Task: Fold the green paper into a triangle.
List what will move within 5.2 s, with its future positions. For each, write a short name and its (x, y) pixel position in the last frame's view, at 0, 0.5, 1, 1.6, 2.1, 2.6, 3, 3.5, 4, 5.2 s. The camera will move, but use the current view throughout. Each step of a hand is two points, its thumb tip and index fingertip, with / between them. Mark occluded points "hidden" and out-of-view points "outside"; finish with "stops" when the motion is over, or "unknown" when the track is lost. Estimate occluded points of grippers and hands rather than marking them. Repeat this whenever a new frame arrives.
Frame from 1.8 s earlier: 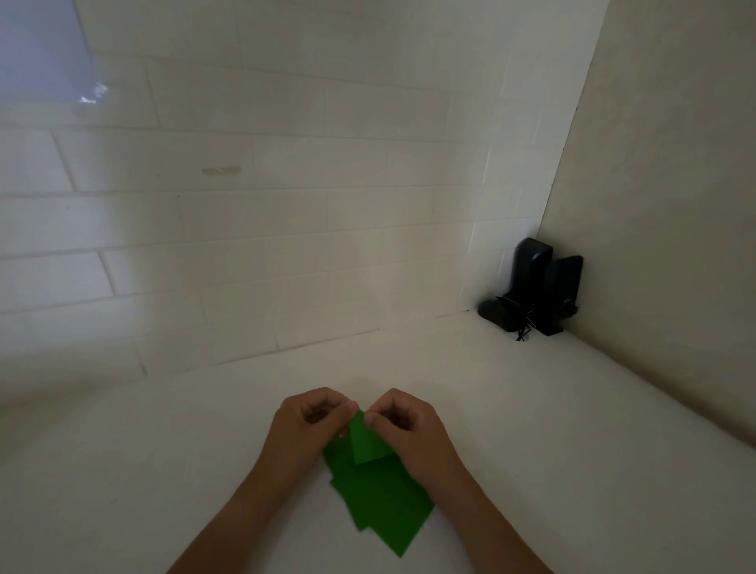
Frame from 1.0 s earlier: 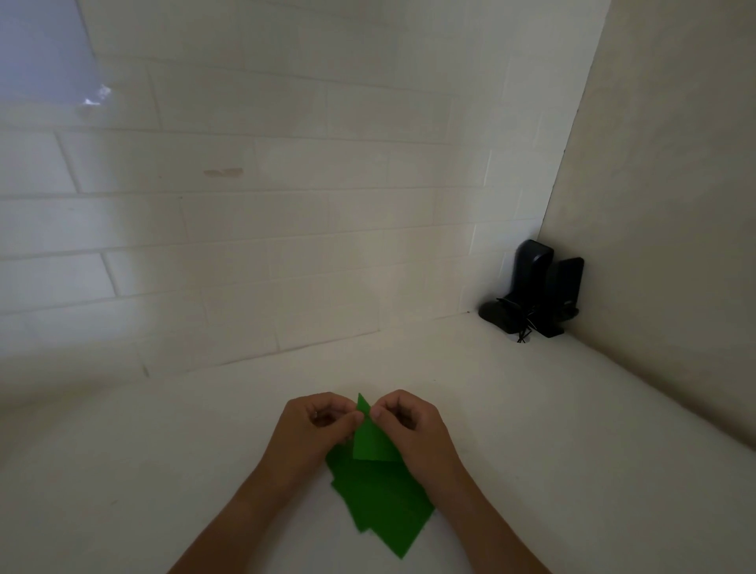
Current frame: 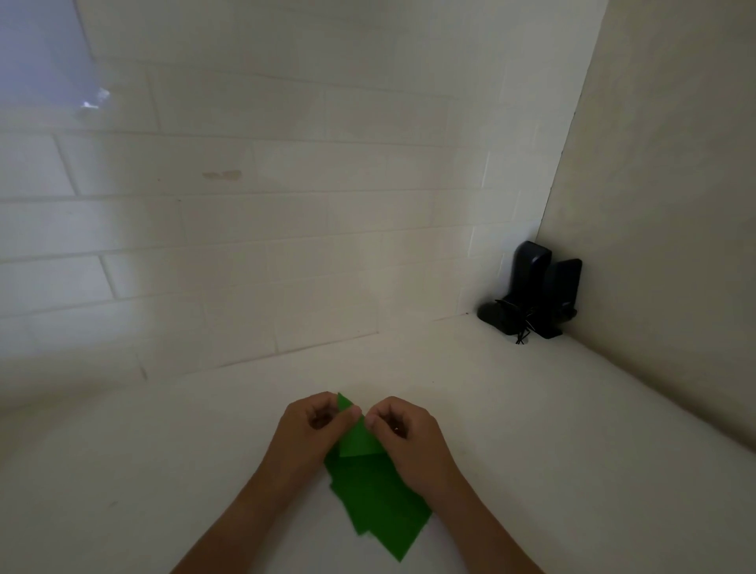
small green paper triangle: (357, 436) (353, 424) (348, 410) (351, 411) (355, 423) (349, 431) (352, 432) (349, 431) (354, 437) (352, 419)
left hand: (358, 410)/(349, 428) (357, 418)/(361, 419) (356, 421)/(362, 417) (343, 405)/(352, 411) (357, 416)/(358, 425) (356, 415)/(360, 417) (350, 404)/(364, 409) (344, 396)/(362, 406) (354, 417)/(363, 419) (345, 412)/(345, 413)
right hand: (369, 414)/(367, 426) (371, 414)/(370, 426) (372, 412)/(372, 421) (372, 411)/(372, 420) (380, 409)/(378, 416) (372, 418)/(370, 426) (370, 413)/(368, 422) (371, 415)/(369, 423) (368, 415)/(367, 425) (379, 403)/(377, 408)

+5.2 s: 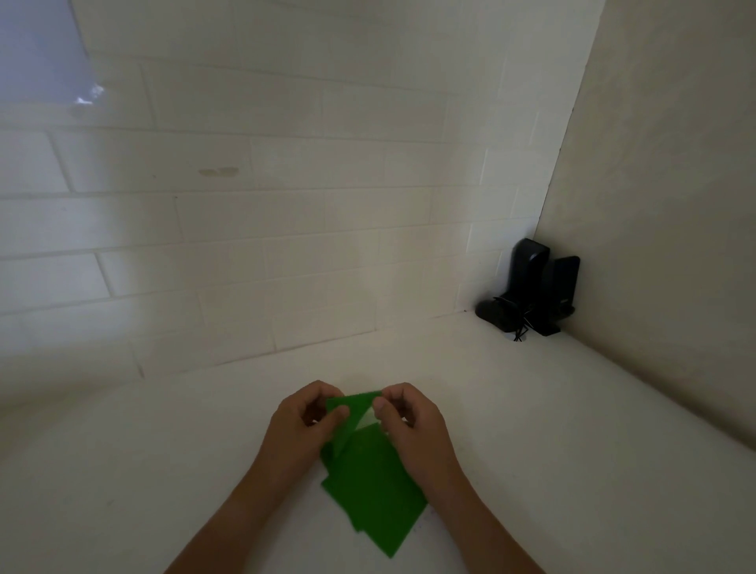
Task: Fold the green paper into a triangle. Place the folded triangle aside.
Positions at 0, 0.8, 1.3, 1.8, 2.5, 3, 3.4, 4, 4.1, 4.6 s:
small green paper triangle: (350, 417) (355, 438) (360, 445) (360, 439) (355, 427) (349, 418) (340, 417) (427, 365) (415, 371) (415, 371)
left hand: (343, 409)/(343, 411) (351, 412)/(350, 415) (353, 415)/(356, 420) (350, 407)/(355, 416) (347, 407)/(351, 408) (332, 404)/(336, 401) (329, 399)/(333, 390) (391, 492)/(389, 442) (387, 483)/(387, 429) (362, 452)/(368, 400)
right hand: (377, 400)/(375, 406) (364, 414)/(362, 419) (364, 416)/(362, 423) (365, 413)/(362, 420) (371, 410)/(367, 417) (376, 409)/(372, 415) (376, 420)/(359, 423) (416, 396)/(417, 374) (418, 395)/(412, 387) (368, 429)/(366, 409)

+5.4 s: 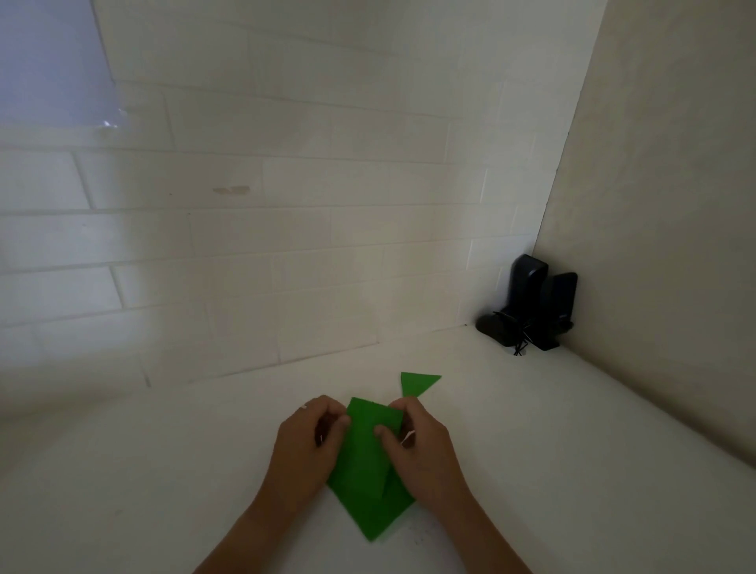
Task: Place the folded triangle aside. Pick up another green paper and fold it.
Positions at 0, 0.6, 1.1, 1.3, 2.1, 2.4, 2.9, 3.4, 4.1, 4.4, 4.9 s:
green paper sheet: (369, 444) (368, 452) (360, 443) (354, 442) (363, 457) (365, 467) (365, 453) (358, 450) stops
left hand: (341, 420)/(345, 427) (343, 417)/(351, 424) (355, 418)/(356, 411) (356, 430)/(354, 409) (361, 427)/(356, 413) (365, 435)/(361, 413) (370, 436)/(365, 418) (364, 433)/(373, 412) stops
right hand: (377, 425)/(384, 420) (380, 426)/(383, 419) (367, 441)/(364, 424) (365, 440)/(363, 425) (367, 426)/(370, 425) (370, 420)/(374, 433) (377, 417)/(379, 431) (376, 421)/(376, 426) (376, 420)/(375, 424) (375, 420)/(375, 426) (391, 409)/(383, 420)

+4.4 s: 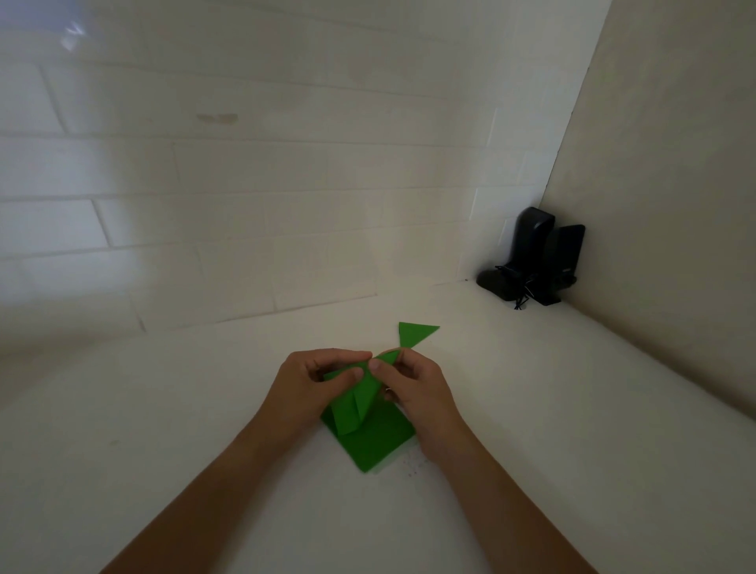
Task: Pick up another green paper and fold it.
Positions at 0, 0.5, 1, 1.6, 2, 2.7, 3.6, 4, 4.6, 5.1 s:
green paper sheet: (356, 393) (354, 391) (352, 389) (353, 387) (361, 387) (369, 387) (360, 375) (354, 366) (383, 385) (386, 370)
left hand: (358, 372)/(367, 353) (357, 372)/(366, 353) (356, 371)/(362, 358) (354, 372)/(356, 356) (356, 372)/(357, 367) (358, 377)/(355, 373) (349, 368)/(347, 363) (340, 361)/(339, 356) (356, 380)/(356, 377) (350, 372)/(351, 370)
right hand: (371, 362)/(371, 368) (387, 352)/(380, 363) (387, 354)/(387, 368) (381, 355)/(376, 367) (375, 356)/(369, 363) (379, 360)/(375, 363) (372, 369)/(369, 373) (372, 371)/(369, 374) (387, 358)/(396, 343) (384, 365)/(384, 356)

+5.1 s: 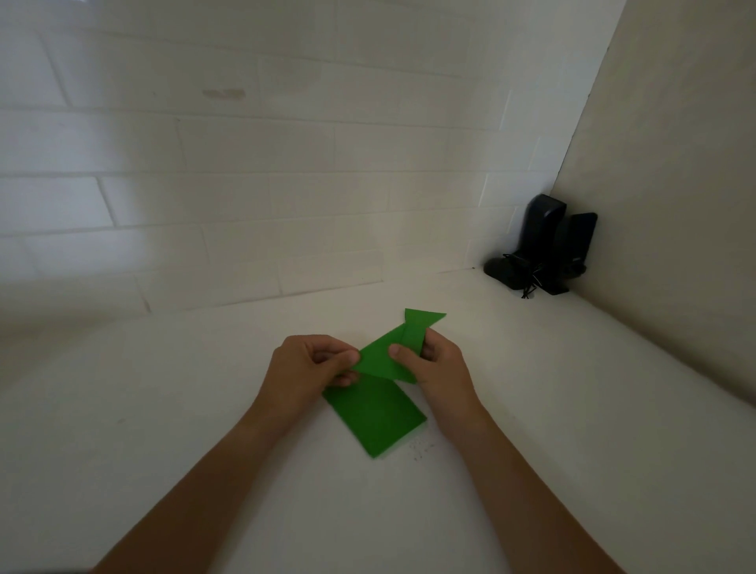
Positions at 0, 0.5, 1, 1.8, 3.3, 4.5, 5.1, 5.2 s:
green paper sheet: (392, 355) (394, 352) (390, 355) (370, 389) (368, 385) (375, 381) (368, 360) (368, 363)
left hand: (356, 356)/(357, 354) (368, 367)/(365, 372) (354, 357)/(357, 354) (369, 366)/(375, 362) (365, 364)/(371, 353) (361, 354)/(363, 356) (352, 350)/(356, 357) (352, 352)/(357, 359)
right hand: (391, 350)/(391, 341) (399, 343)/(402, 334) (392, 347)/(401, 333) (379, 348)/(376, 355) (398, 336)/(389, 357) (382, 353)/(380, 356) (373, 360)/(375, 351) (375, 365)/(373, 358)

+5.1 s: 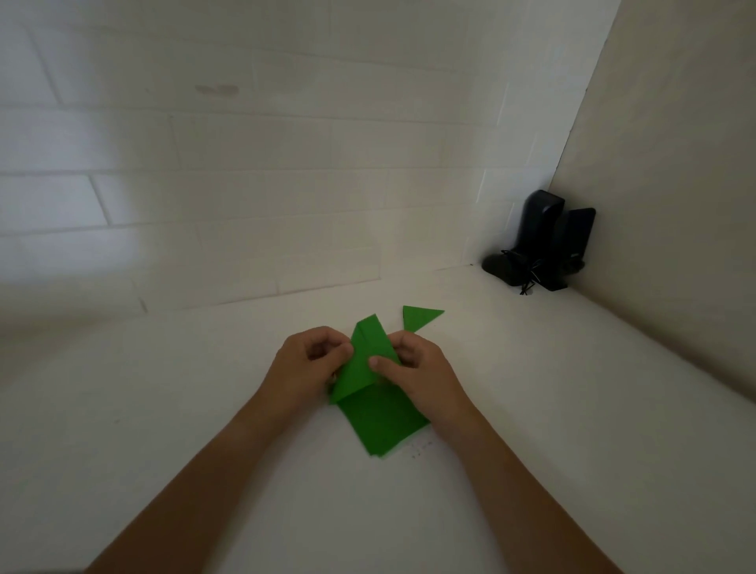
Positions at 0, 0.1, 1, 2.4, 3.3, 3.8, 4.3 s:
green paper sheet: (365, 357) (366, 361) (373, 358) (377, 383) (380, 386) (374, 381) (371, 374)
left hand: (349, 348)/(353, 355) (349, 349)/(354, 357) (338, 346)/(352, 338) (356, 347)/(361, 354) (359, 346)/(365, 362) (359, 353)/(363, 361) (354, 348)/(357, 356)
right hand: (371, 358)/(372, 349) (372, 362)/(370, 356) (392, 354)/(379, 341) (372, 357)/(371, 365) (373, 354)/(374, 369) (373, 349)/(374, 365) (376, 348)/(374, 361)

